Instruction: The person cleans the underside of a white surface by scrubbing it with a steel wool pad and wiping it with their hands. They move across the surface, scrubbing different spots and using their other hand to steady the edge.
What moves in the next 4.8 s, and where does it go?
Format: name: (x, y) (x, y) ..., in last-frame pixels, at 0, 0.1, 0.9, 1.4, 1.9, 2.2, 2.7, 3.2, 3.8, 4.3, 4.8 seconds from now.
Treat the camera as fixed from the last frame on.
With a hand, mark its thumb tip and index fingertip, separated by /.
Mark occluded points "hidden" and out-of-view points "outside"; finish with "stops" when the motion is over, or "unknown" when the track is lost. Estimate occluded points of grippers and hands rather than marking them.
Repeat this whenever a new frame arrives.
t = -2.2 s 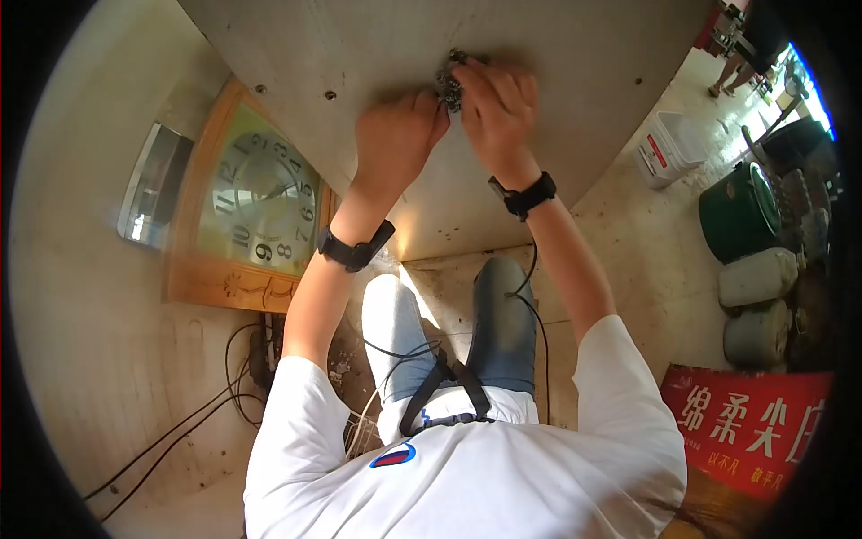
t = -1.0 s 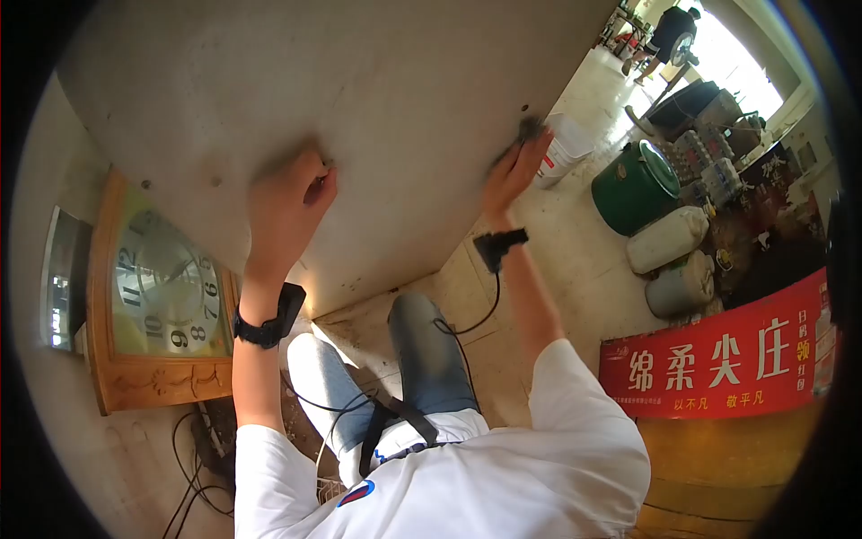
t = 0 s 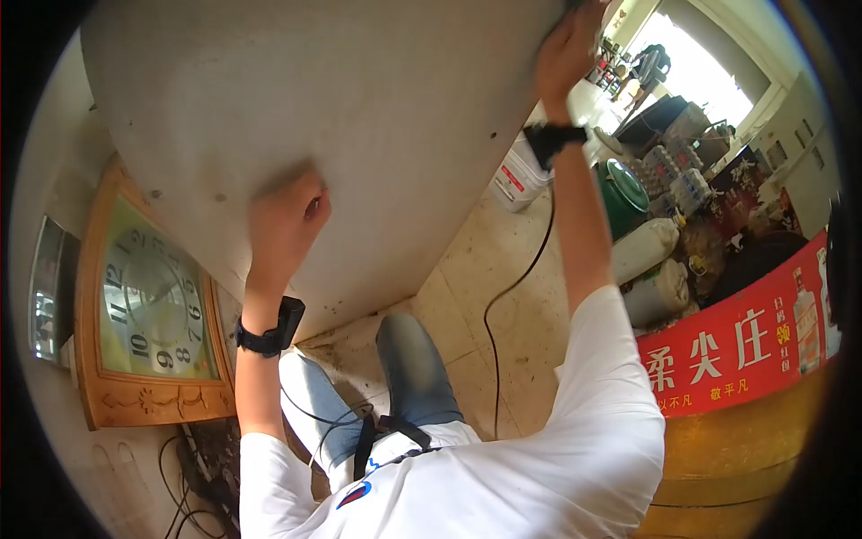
steel wool scouring pad: (568, 13) outside (476, 137) (378, 202) (459, 130) (424, 207) (488, 163) (475, 181) (487, 188) (506, 209) (411, 195)
right hand: (569, 20)/outside (572, 8)/outside (481, 138)/(493, 114) (390, 207)/(376, 193) (462, 143)/(469, 116) (428, 211)/(424, 196) (474, 180)/(490, 163) (466, 192)/(484, 176) (476, 198)/(492, 186) (510, 201)/(510, 200) (415, 207)/(417, 204)

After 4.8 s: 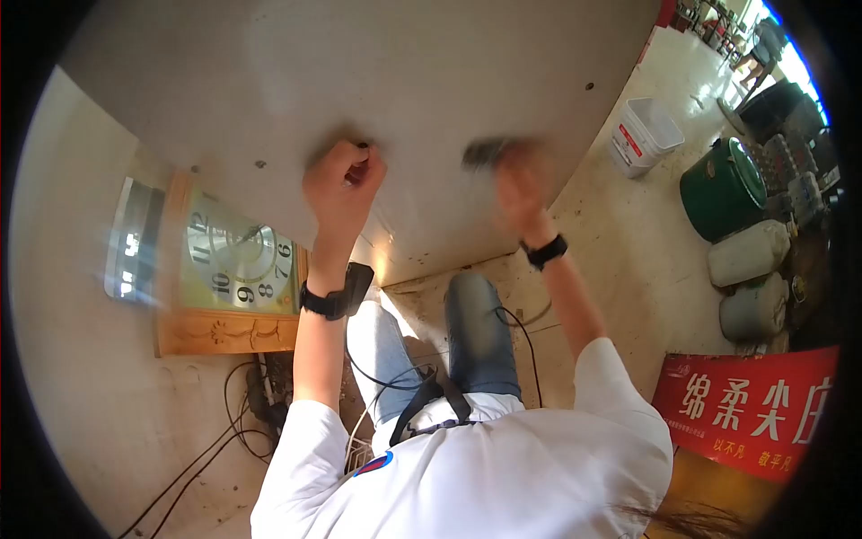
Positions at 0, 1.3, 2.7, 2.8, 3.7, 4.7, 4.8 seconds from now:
steel wool scouring pad: (494, 152) (386, 179) (231, 145) (229, 162) (290, 202) (450, 182) (441, 186)
left hand: (375, 149)/(364, 163) (244, 205)/(266, 200) (248, 207)/(269, 200) (252, 210)/(268, 204) (274, 221)/(281, 210) (312, 217)/(284, 221) (312, 218)/(284, 222)
right hand: (499, 167)/(499, 164) (390, 205)/(379, 192) (231, 161)/(202, 146) (232, 186)/(206, 172) (283, 220)/(261, 214) (432, 192)/(471, 153) (422, 197)/(458, 160)

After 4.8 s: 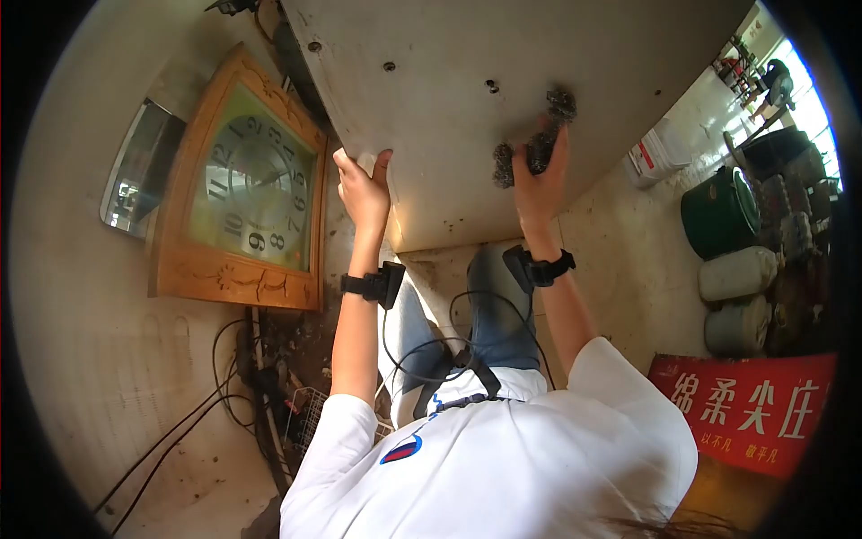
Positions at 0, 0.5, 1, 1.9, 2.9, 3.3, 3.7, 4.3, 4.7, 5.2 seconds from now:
steel wool scouring pad: (537, 141) (521, 158) (505, 165) (515, 163) (520, 176) (524, 179) (522, 183) (329, 122) (454, 122) (399, 81)
left hand: (387, 151)/(352, 150) (485, 130)/(479, 124) (488, 122)/(501, 131) (500, 85)/(494, 85) (483, 102)/(483, 102) (526, 130)/(521, 126) (482, 162)/(482, 159) (328, 116)/(309, 96) (472, 130)/(482, 125) (395, 88)/(399, 68)
right hand: (520, 147)/(556, 123) (508, 165)/(531, 143) (503, 180)/(512, 161) (513, 166)/(525, 150) (521, 177)/(529, 164) (520, 183)/(529, 166) (518, 192)/(531, 173) (519, 118)/(521, 84) (594, 65)/(608, 35) (590, 69)/(600, 37)

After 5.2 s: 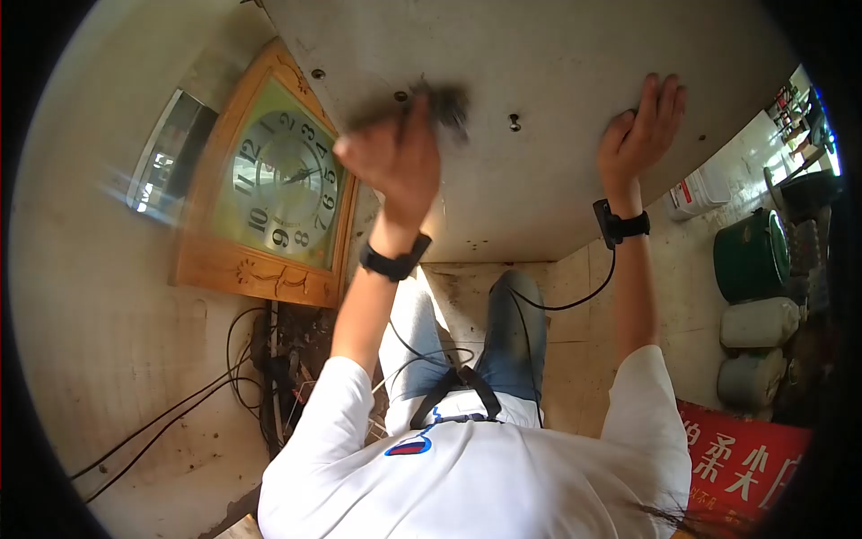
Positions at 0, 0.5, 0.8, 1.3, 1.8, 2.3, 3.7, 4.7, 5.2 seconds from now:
steel wool scouring pad: (418, 110) (427, 92) (429, 100) (440, 20) (425, 125) (395, 179) (409, 229) (487, 193) (512, 185)
left hand: (413, 118)/(418, 97) (429, 105)/(428, 87) (437, 114)/(435, 98) (445, 42)/(452, 15) (446, 129)/(434, 122) (405, 177)/(387, 174) (396, 226)/(395, 230) (502, 195)/(509, 185) (523, 188)/(517, 182)
right hand: (632, 110)/(648, 74) (636, 112)/(650, 76) (636, 112)/(649, 78) (639, 118)/(649, 81) (632, 117)/(642, 80) (628, 117)/(637, 78) (514, 115)/(562, 53) (516, 110)/(549, 57) (530, 117)/(554, 69)

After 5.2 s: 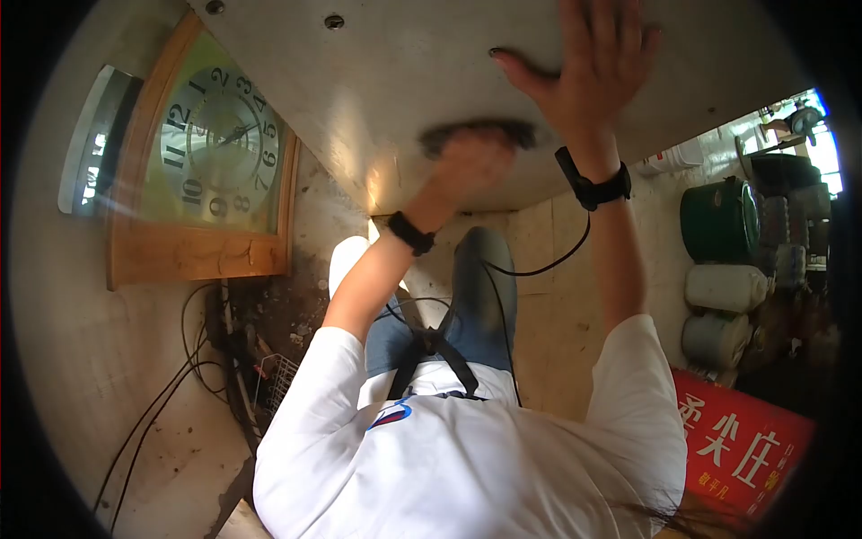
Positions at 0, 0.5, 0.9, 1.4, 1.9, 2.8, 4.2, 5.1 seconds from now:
steel wool scouring pad: (477, 135) (490, 138) (492, 160) (495, 156) (603, 103) (560, 134) (698, 127) (743, 123)
left hand: (491, 138)/(483, 131) (512, 153)/(512, 142) (500, 161)/(493, 147) (467, 147)/(487, 133) (444, 79)/(418, 12) (435, 83)/(407, 21) (432, 84)/(406, 25) (418, 80)/(392, 22)
right hand: (511, 54)/outside (529, 58)/(564, 10) (533, 207)/(563, 175) (470, 174)/(510, 144) (571, 110)/(600, 98) (545, 137)/(552, 127) (691, 131)/(711, 123) (739, 128)/(760, 122)

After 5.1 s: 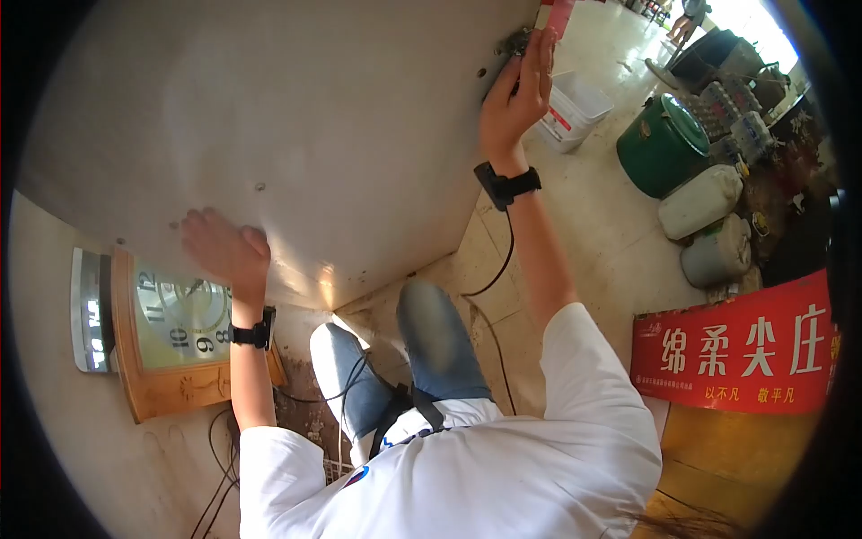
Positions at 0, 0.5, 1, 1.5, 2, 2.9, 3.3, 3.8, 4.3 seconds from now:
steel wool scouring pad: (513, 57) (478, 135) (446, 179) (410, 190) (352, 214) (317, 208) (250, 259) (216, 270) (193, 249)
left hand: (239, 225)/(202, 206) (253, 224)/(210, 206) (239, 281)/(215, 272) (242, 283)/(255, 272) (247, 283)/(259, 277) (228, 290)/(253, 276) (220, 295)/(251, 278) stops
right hand: (515, 65)/(530, 38) (483, 135)/(504, 112) (442, 179)/(460, 157) (407, 193)/(425, 168) (356, 227)/(345, 210) (312, 209)/(315, 201) (262, 279)/(248, 275) (229, 282)/(209, 285) (210, 256)/(190, 258)

